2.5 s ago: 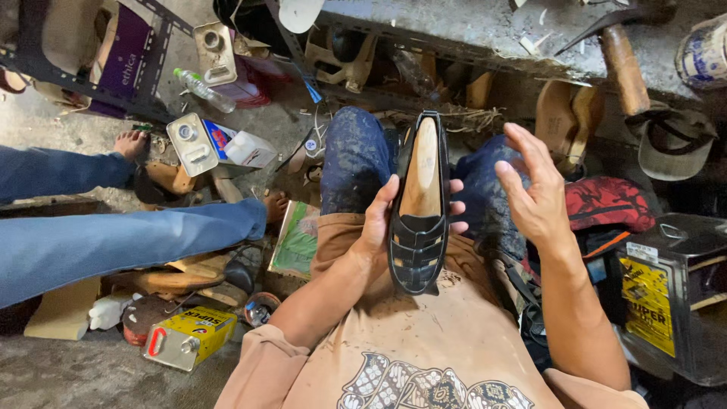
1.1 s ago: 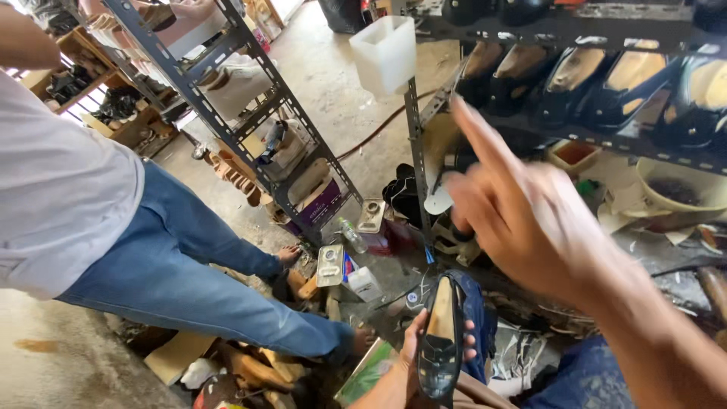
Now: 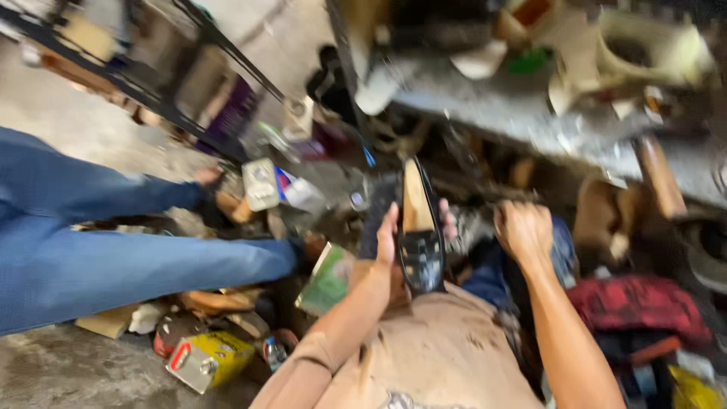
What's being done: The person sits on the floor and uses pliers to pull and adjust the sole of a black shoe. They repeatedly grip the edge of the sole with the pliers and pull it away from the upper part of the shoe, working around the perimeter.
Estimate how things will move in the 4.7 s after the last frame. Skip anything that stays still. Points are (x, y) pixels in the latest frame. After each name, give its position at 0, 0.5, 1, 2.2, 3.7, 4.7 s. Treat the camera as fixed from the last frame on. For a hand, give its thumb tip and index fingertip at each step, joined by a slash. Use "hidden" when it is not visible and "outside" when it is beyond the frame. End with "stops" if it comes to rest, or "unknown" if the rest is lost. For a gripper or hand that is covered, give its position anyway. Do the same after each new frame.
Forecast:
black leather shoe on wooden last: (419, 227) (448, 221) (455, 230) (472, 262) (484, 222) (489, 235)
metal pincer pliers: (542, 369) (542, 369) (526, 344) (547, 207) (491, 286) (500, 323)
left hand: (397, 206)/(438, 202) (423, 201)/(469, 197) (431, 216)/(483, 214) (461, 222)/(460, 215) (484, 239)/(480, 213) (473, 267)/(477, 244)
right hand: (498, 214)/(504, 216) (506, 215)/(505, 212) (536, 358)/(550, 353) (498, 235)/(521, 228) (483, 319)/(459, 291) (501, 342)/(486, 369)

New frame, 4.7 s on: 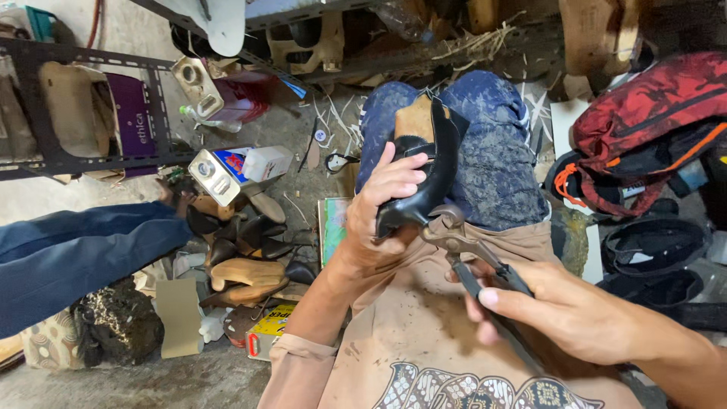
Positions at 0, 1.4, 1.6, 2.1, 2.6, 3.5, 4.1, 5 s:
black leather shoe on wooden last: (423, 170) (397, 146) (389, 145) (383, 143) (392, 144) (387, 144) (395, 144) (393, 149)
metal pincer pliers: (477, 267) (430, 222) (427, 220) (415, 217) (427, 197) (430, 198) (428, 192) (417, 199)
left hand: (419, 220)/(411, 191) (410, 179)/(373, 155) (388, 215)/(366, 158) (352, 175)/(346, 147) (355, 180)/(353, 151) (361, 183)/(356, 152) (361, 178)/(351, 151) (370, 182)/(355, 159)
right hand: (483, 293)/(477, 324) (433, 246)/(424, 228) (434, 243)/(425, 222) (422, 237)/(414, 218) (442, 220)/(430, 190) (453, 215)/(450, 193) (452, 210)/(438, 202) (432, 220)/(426, 208)

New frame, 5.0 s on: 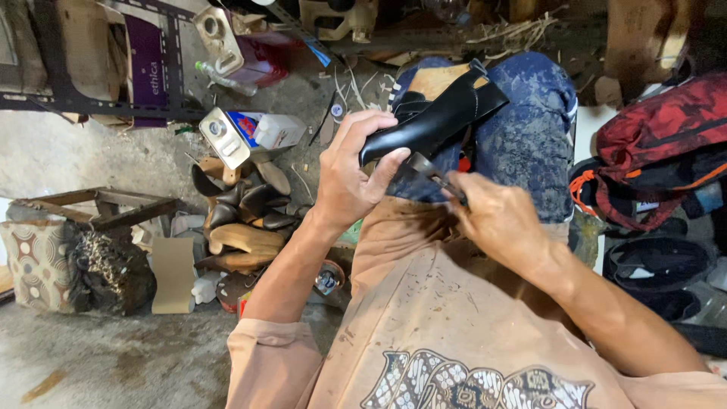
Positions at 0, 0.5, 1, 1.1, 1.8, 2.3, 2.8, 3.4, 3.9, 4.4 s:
black leather shoe on wooden last: (434, 117) (433, 126) (476, 147) (477, 144) (470, 141) (458, 137) (458, 137) (456, 138) (459, 117) (479, 121)
metal pincer pliers: (440, 180) (520, 250) (534, 238) stops
wooden-handled cobbler's hammer: hidden outside outside outside (516, 150) (482, 144) (469, 139) (587, 133) (659, 174) (679, 152)
left hand: (405, 149)/(391, 123) (401, 145)/(389, 122) (441, 127)/(438, 125) (444, 124)/(439, 120) (442, 151)/(436, 116) (447, 150)/(436, 117) (451, 150)/(439, 118) (462, 164)/(433, 129) (529, 182)/(511, 120) (489, 154)/(479, 128)
right hand: (455, 202)/(449, 189) (533, 264)/(536, 241) outside outside (525, 141)/(523, 132) (467, 141)/(494, 135) (470, 139)/(479, 136) (576, 130)/(564, 137) (628, 175)/(618, 185) (646, 162)/(635, 176)

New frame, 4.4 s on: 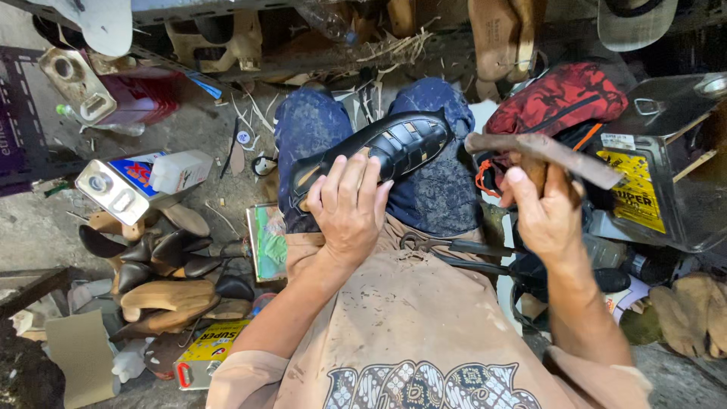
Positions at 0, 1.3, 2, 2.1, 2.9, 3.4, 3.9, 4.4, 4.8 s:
black leather shoe on wooden last: (375, 153) (374, 154) (372, 156) (374, 152) (369, 149) (351, 169) (355, 156) (355, 154) (358, 161)
wooden-handled cobbler's hammer: (536, 165) (552, 139) (532, 138) (562, 130) outside outside stops
left hand: (390, 182)/(376, 161) (392, 179)/(373, 154) (395, 180)/(375, 155) (394, 178)/(374, 154) (369, 179)/(363, 156) (322, 160)/(352, 136) (317, 148)/(356, 126) (318, 147)/(360, 123) (319, 154)/(368, 124)
right hand: (517, 171)/(512, 182) (526, 138)/(536, 143) (502, 143)/(501, 157) (511, 138)/(515, 165) outside (418, 111)/(418, 93) (421, 104)/(421, 91) stops

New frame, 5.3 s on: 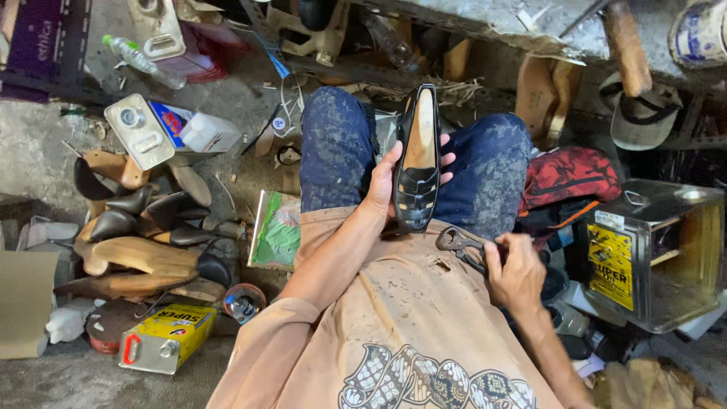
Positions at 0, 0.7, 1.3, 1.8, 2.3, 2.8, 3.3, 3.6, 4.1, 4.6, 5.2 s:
black leather shoe on wooden last: (418, 159) (440, 181) (447, 184) (454, 189) (478, 172) (495, 171) (494, 181) (477, 186) (481, 177) (476, 188) (465, 181)
metal pincer pliers: (468, 249) (524, 252) (507, 239) (513, 238) (532, 232) (521, 210) (544, 227) (545, 235) (510, 217) (536, 235) (539, 222)
left hand: (397, 143)/(435, 133) (455, 143)/(436, 120) (446, 132)/(438, 127) (447, 153)/(451, 128) (487, 190)/(497, 148) (492, 173)/(507, 149) (502, 201)/(507, 165) (470, 213)/(506, 170) (491, 195)/(512, 166) (481, 206)/(505, 158) (490, 194)/(523, 182)
right hand: (489, 243)/(499, 238) (532, 270)/(501, 250) (479, 257)/(478, 238) (482, 255)/(477, 239) (513, 250)/(499, 247) (517, 233)/(484, 231) (542, 249)/(518, 247) (541, 258)/(529, 275) (491, 246)/(481, 236) (533, 269)/(526, 253) (541, 259)/(538, 221)

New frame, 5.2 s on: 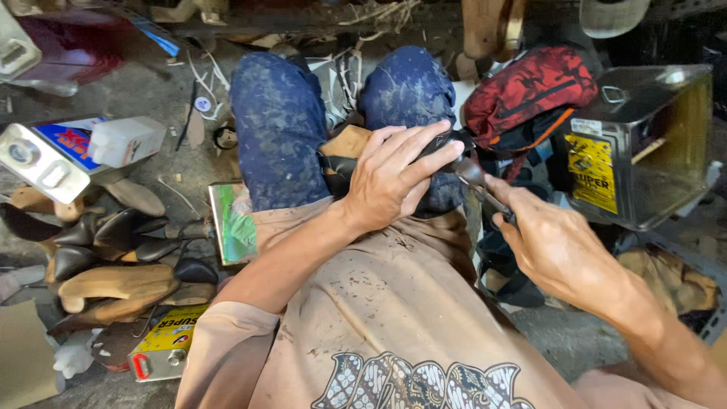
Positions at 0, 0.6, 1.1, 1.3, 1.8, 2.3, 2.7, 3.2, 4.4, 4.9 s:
black leather shoe on wooden last: (392, 157) (375, 140) (371, 139) (378, 145) (375, 138) (388, 137) (380, 132) (378, 147) (376, 170) (373, 168)
metal pincer pliers: (483, 190) (459, 171) (444, 177) (439, 172) (439, 180) (459, 166) (428, 137) (465, 160) (457, 181) (447, 185)
left hand: (426, 162)/(456, 146) (402, 156)/(421, 106) (399, 161)/(419, 112) (414, 181)/(417, 112) (412, 134)/(413, 105) (419, 119)/(411, 105) (410, 145)/(410, 105) (406, 165)/(410, 114) (410, 165)/(416, 133) (419, 165)/(421, 136)
right hand: (497, 222)/(489, 178) (466, 207)/(457, 182) (447, 204)/(442, 190) (446, 200)/(438, 188) (443, 204)/(435, 199) (462, 190)/(465, 149) (451, 169)/(441, 131) (459, 188)/(451, 185) (493, 188)/(482, 165) (466, 208)/(464, 179)

